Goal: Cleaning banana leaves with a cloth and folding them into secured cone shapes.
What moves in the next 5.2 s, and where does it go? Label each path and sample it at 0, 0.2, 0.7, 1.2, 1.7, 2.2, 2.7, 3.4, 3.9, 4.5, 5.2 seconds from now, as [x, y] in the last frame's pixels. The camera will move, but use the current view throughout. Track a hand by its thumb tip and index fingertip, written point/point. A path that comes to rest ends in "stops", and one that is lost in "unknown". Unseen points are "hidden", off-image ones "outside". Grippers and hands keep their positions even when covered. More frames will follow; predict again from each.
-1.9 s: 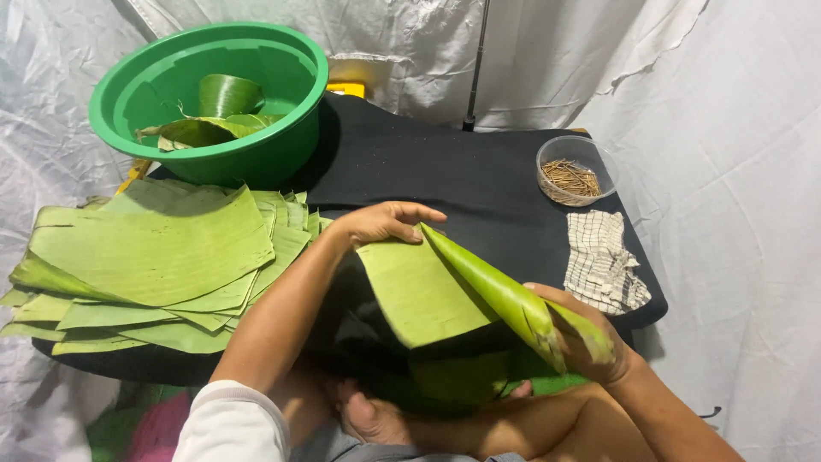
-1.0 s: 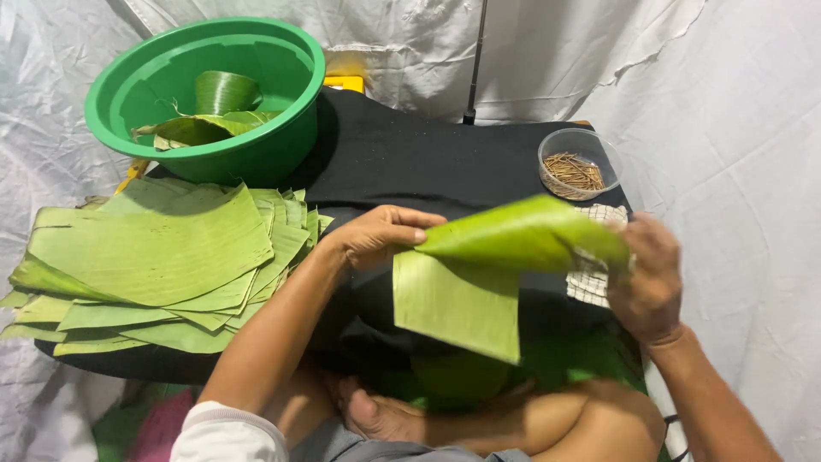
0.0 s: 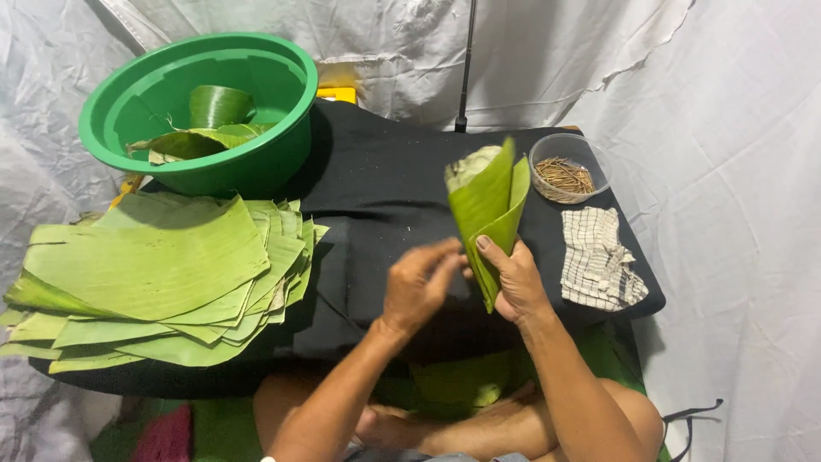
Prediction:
rolled banana leaf cone: [489, 216] [477, 229] [453, 247] [444, 240] [432, 232] [459, 222] [491, 202] [490, 200] [488, 207] [470, 197] [434, 221]
small wooden toothpick: hidden hidden hidden hidden hidden hidden hidden hidden hidden [507, 213] [458, 236]
left hand: [460, 262]/[457, 245] [448, 243]/[429, 188] [453, 260]/[452, 198] [450, 252]/[447, 179] [436, 227]/[422, 175] [465, 225]/[455, 177] [503, 204]/[501, 184] [500, 201]/[499, 186] [499, 206]/[496, 189] [478, 207]/[448, 164] [446, 235]/[421, 190]
right hand: [477, 239]/[487, 234] [474, 258]/[477, 252] [444, 287]/[464, 232] [456, 263]/[465, 225] [486, 245]/[480, 233] [522, 233]/[521, 220] [567, 179]/[556, 177] [557, 180]/[556, 175] [576, 169]/[571, 161] [515, 229]/[509, 215] [469, 257]/[463, 243]

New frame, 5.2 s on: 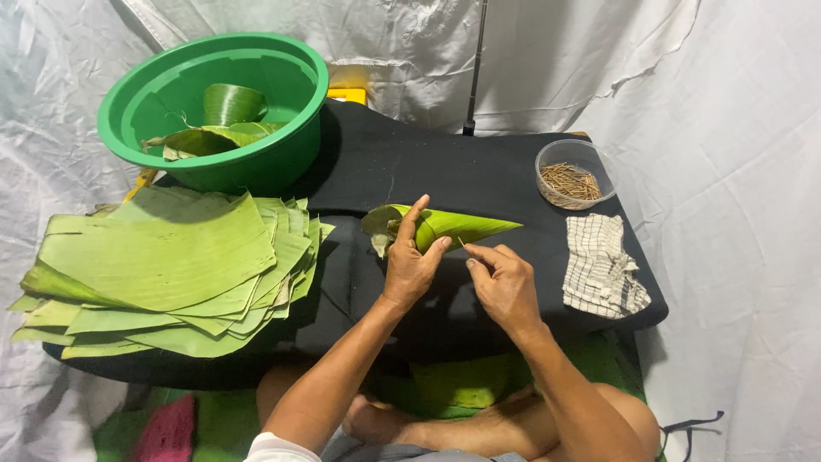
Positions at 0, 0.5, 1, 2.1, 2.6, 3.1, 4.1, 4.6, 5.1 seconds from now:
rolled banana leaf cone: [439, 227] [435, 232] [446, 233] [427, 209] [475, 201] [440, 211] [429, 229] [410, 193] [254, 21]
left hand: [449, 242]/[426, 196] [445, 246]/[403, 200] [433, 231]/[407, 212] [426, 198]/[411, 147] [457, 256]/[438, 205] [432, 245]/[417, 207] [430, 245]/[420, 212] [406, 258]/[392, 206] [270, 100]/[217, 24]
right hand: [472, 264]/[467, 251] [464, 257]/[460, 244] [460, 258]/[457, 247] [443, 257]/[445, 224] [451, 266]/[467, 217] [439, 273]/[440, 243] [449, 262]/[472, 213] [416, 245]/[425, 186] [279, 105]/[268, 42]

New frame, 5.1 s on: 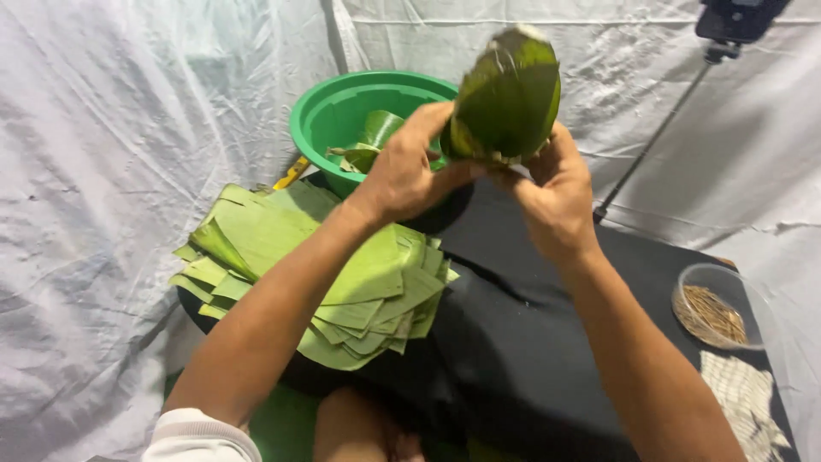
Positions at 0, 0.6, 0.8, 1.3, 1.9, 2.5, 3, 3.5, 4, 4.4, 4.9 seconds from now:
rolled banana leaf cone: [504, 103] [429, 102] [425, 115] [421, 147] [398, 162] stops
flat banana leaf sheet: [308, 253] [308, 253] [308, 253] [308, 253] [308, 253] [315, 254] [310, 256] [322, 257] [447, 283] [559, 347] [581, 360]
white checkered cloth: [744, 404] [744, 404] [744, 404] [744, 404] [744, 404] [744, 404] [744, 404] [744, 404] [744, 404] [744, 404] [726, 445]
left hand: [491, 172]/[474, 98] [422, 153]/[404, 104] [420, 164]/[400, 122] [415, 175]/[394, 151] [379, 147]/[363, 119] [263, 237]/[233, 206] [238, 237]/[219, 208] [220, 231]/[209, 200] [340, 237]/[345, 202] [461, 299]/[475, 286] [480, 350]/[480, 295]
right hand: [489, 175]/[511, 123] [437, 152]/[448, 107] [439, 164]/[447, 129] [439, 177]/[442, 149] [429, 190]/[434, 161] [394, 258]/[404, 224] [389, 270]/[396, 220] [414, 259]/[412, 236] [550, 306]/[558, 283] [651, 373]/[664, 353] [709, 403]/[727, 386]

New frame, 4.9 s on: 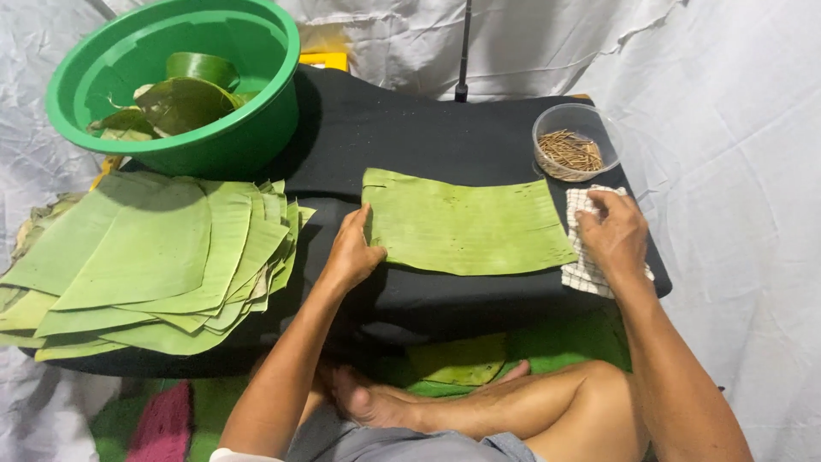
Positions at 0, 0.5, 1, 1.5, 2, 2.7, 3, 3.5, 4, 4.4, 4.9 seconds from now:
flat banana leaf sheet: [466, 226] [472, 223] [485, 221] [474, 220] [472, 221] [471, 223] [473, 224] stops
white checkered cloth: [593, 246] [635, 230] [438, 225] [473, 210] [539, 205] [496, 211] [547, 210] [454, 214] [494, 214] [513, 209] [482, 213]
left hand: [381, 255]/[366, 205] [368, 235]/[374, 212] [389, 261]/[379, 209] [385, 258]/[379, 210] [385, 258]/[382, 212] [385, 258]/[382, 213] [384, 258]/[383, 214] [384, 260]/[382, 217] [390, 254]/[395, 228] [409, 255]/[393, 232] [417, 266]/[397, 221]
right hand: [582, 217]/[592, 197] [653, 217]/[662, 193] [439, 215]/[440, 191] [445, 218]/[457, 195] [518, 207]/[520, 190] [472, 221]/[488, 198] [529, 211]/[536, 192] [460, 206]/[452, 198] [478, 218]/[484, 200] [513, 194]/[505, 185] [467, 214]/[475, 194]

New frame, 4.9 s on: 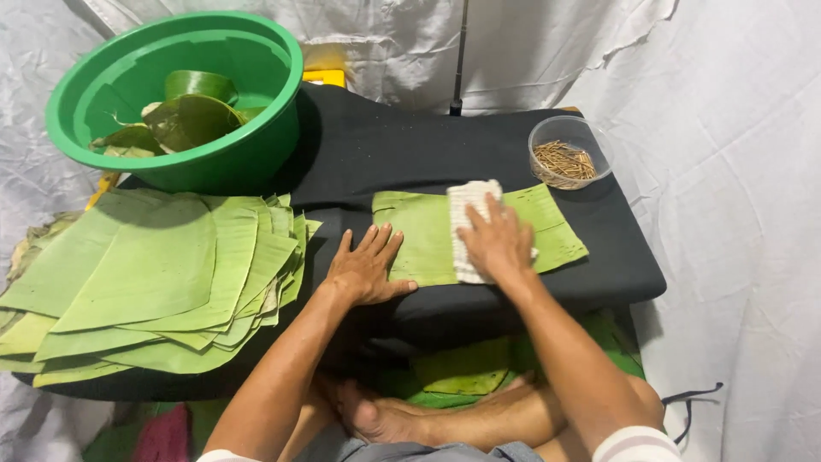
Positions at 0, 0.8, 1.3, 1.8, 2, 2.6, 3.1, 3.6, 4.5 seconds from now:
white checkered cloth: [477, 227] [455, 248] [549, 235] [445, 236] [481, 222] [497, 239] [557, 242] [633, 248] [641, 275]
right hand: [464, 228]/[470, 208] [432, 255]/[438, 230] [540, 239]/[536, 225] [418, 242]/[423, 221] [451, 227]/[458, 207] [476, 228]/[476, 220] [542, 239]/[538, 224] [587, 236]/[584, 223] [567, 222]/[558, 206]

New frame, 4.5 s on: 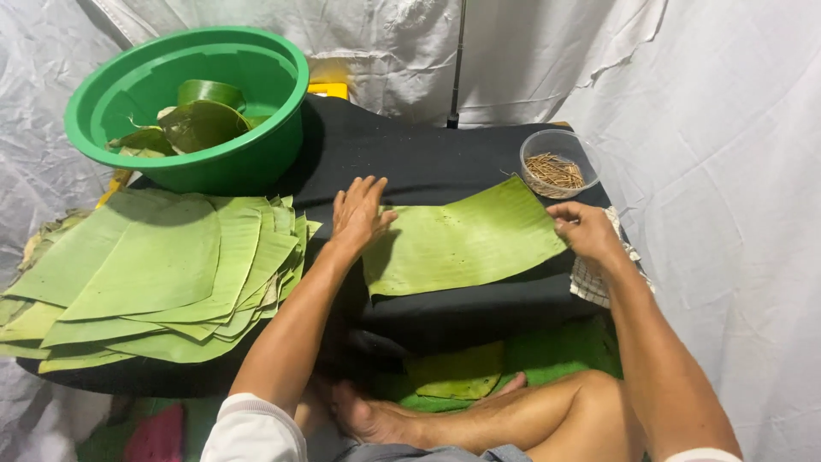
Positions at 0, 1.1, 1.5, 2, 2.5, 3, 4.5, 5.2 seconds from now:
flat banana leaf sheet: [462, 244] [462, 264] [440, 229] [451, 221] [459, 225] [449, 225] [455, 231] [455, 231]
white checkered cloth: [598, 272] [598, 272] [598, 272] [598, 272] [598, 272] [612, 258] [520, 195] [473, 198]
left hand: [393, 216]/[382, 180] [424, 243]/[419, 235] [398, 212]/[400, 211] [405, 223]/[398, 224] [371, 208]/[336, 198] [375, 248]/[370, 220] [392, 262]/[377, 235] [393, 264]/[379, 236]
right hand: [555, 227]/[547, 212] [547, 213]/[546, 196] [533, 213]/[529, 212] [522, 234]/[528, 218] [531, 235]/[535, 221] [557, 215]/[563, 203] [491, 208]/[500, 192] [456, 197]/[453, 194]

